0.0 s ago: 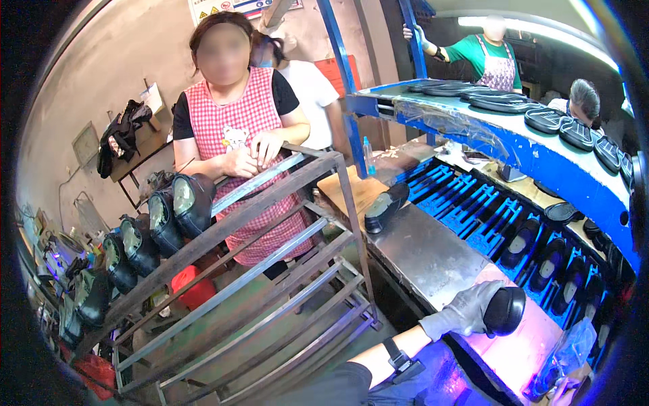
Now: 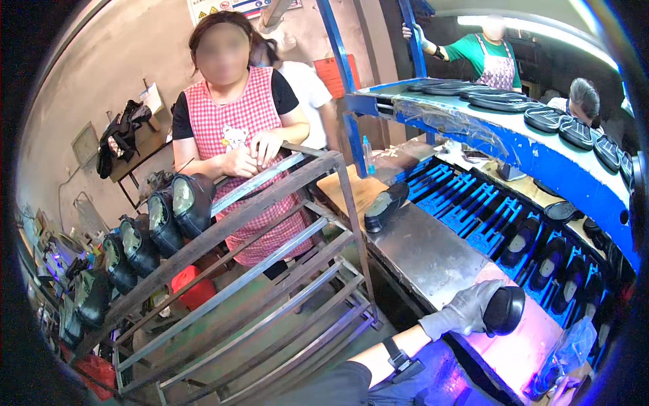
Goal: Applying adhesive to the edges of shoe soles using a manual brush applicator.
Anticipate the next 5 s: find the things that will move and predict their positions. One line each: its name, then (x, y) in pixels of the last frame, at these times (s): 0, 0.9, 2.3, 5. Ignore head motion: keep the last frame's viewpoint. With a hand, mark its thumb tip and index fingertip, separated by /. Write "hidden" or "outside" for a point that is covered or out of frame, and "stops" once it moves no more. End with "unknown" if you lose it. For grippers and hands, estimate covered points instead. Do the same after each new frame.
adhesive brush: (561, 386) (533, 351) (515, 356) (558, 389)
black shoe on a last: (503, 310) (466, 354) (464, 358) (485, 340)
left hand: (491, 327)/(500, 280) (461, 345)/(467, 343) (461, 343)/(473, 340) (480, 335)/(483, 333)
right hand: (567, 375)/(567, 380) (541, 344)/(539, 344) (515, 347)/(512, 354) (560, 381)/(557, 383)

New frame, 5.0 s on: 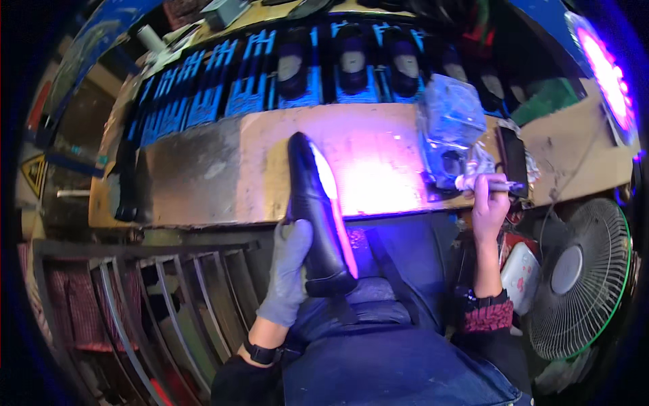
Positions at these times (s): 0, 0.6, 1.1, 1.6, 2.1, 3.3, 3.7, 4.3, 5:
adhesive brush: (482, 185) (333, 117) (348, 194) (300, 265) (317, 157) (465, 157) (476, 167) (459, 165) (418, 185)
black shoe on a last: (318, 215) (317, 219) (310, 217) (267, 147) (239, 221) (257, 72) stops
black shoe on a last: (125, 183) (125, 183) (125, 183) (125, 183) (125, 183) (125, 183) (160, 171) (215, 164) (313, 248)
left hand: (301, 225)/(308, 211) (302, 226)/(313, 208) (291, 225)/(316, 208) (296, 237)/(281, 208) (280, 217)/(287, 189) (138, 124)/(119, 135) (136, 197)/(128, 194) (229, 165)/(206, 118) (320, 266)/(299, 228)
right hand: (474, 174)/(470, 178) (322, 113)/(334, 122) (333, 195)/(344, 198) (305, 292)/(298, 256) (307, 189)/(298, 170) (478, 148)/(476, 152) (462, 159)/(458, 159) (457, 165)/(459, 159) (436, 168)/(432, 170)

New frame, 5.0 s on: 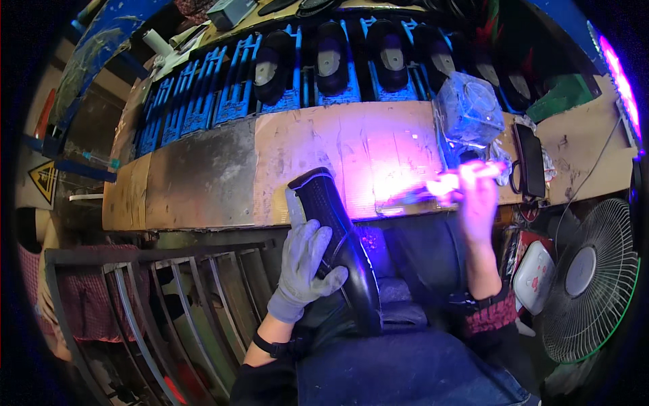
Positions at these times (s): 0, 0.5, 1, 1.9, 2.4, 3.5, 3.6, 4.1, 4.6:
adhesive brush: (446, 185) (361, 146) (372, 175) (458, 323) (454, 267) (498, 159) (494, 160) (442, 207) (385, 182)
black shoe on a last: (340, 249) (334, 250) (336, 250) (336, 249) (322, 222) (333, 235) (321, 228) (345, 220) (346, 222)
left hand: (347, 267)/(326, 229) (344, 286)/(322, 244) (344, 283)/(319, 238) (340, 246)/(319, 215) (344, 281)/(313, 204) (302, 205)/(333, 197) (299, 231)/(327, 212) (327, 234)/(351, 224) (325, 235)/(351, 223)
right hand: (465, 168)/(460, 170) (354, 136)/(359, 144) (363, 167)/(366, 174) (427, 338)/(442, 313) (442, 274)/(451, 255) (490, 151)/(490, 158) (486, 151)/(491, 156) (444, 189)/(444, 192) (365, 180)/(379, 184)

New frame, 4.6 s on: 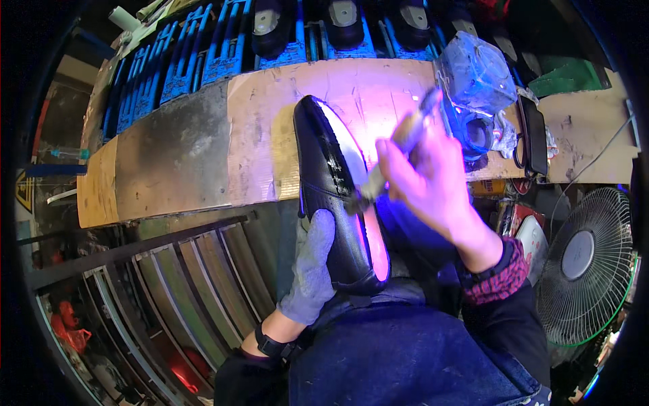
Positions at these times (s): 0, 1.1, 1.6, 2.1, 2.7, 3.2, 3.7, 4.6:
adhesive brush: (396, 149) (285, 328) (431, 197) (478, 108) (524, 156) (488, 117) hidden hidden
black shoe on a last: (340, 195) (303, 123) (262, 230) (252, 157) (227, 26) (216, 44) stops
left hand: (319, 214)/(348, 197) (273, 215)/(300, 188) (319, 210)/(297, 179) (220, 138)/(254, 115) (237, 21)/(214, 12) (229, 163)/(217, 148) (236, 156)/(216, 146) unknown
right hand: (371, 146)/(388, 151) (352, 324)/(359, 280) (395, 269)/(385, 224) (483, 116)/(477, 106) (535, 144)/(530, 144) (492, 108)/(498, 100) (393, 167)/(409, 141) (64, 347)/(70, 339)

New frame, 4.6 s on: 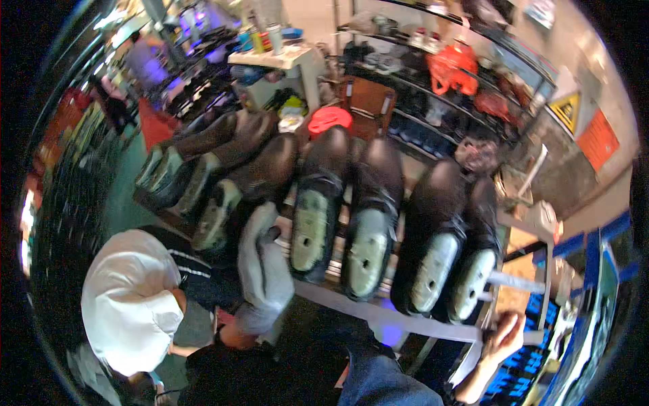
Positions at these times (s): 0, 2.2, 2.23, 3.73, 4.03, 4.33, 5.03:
bunch of four black shoes: (396, 225) outside outside hidden hidden hidden hidden
bunch of four black shoes: (208, 173) hidden hidden (235, 189) (251, 185) (288, 194) (307, 170)
left hand: (260, 248)/(257, 219) (467, 405)/outside (465, 405)/outside (159, 181)/(151, 163) (197, 186)/(189, 162) (222, 179)/(233, 173) (225, 154)/(251, 149)
right hand: (514, 311)/(507, 311) outside outside (454, 272)/(458, 281) (446, 253)/(442, 253) (382, 230)/(399, 209) (397, 167)/(370, 167)

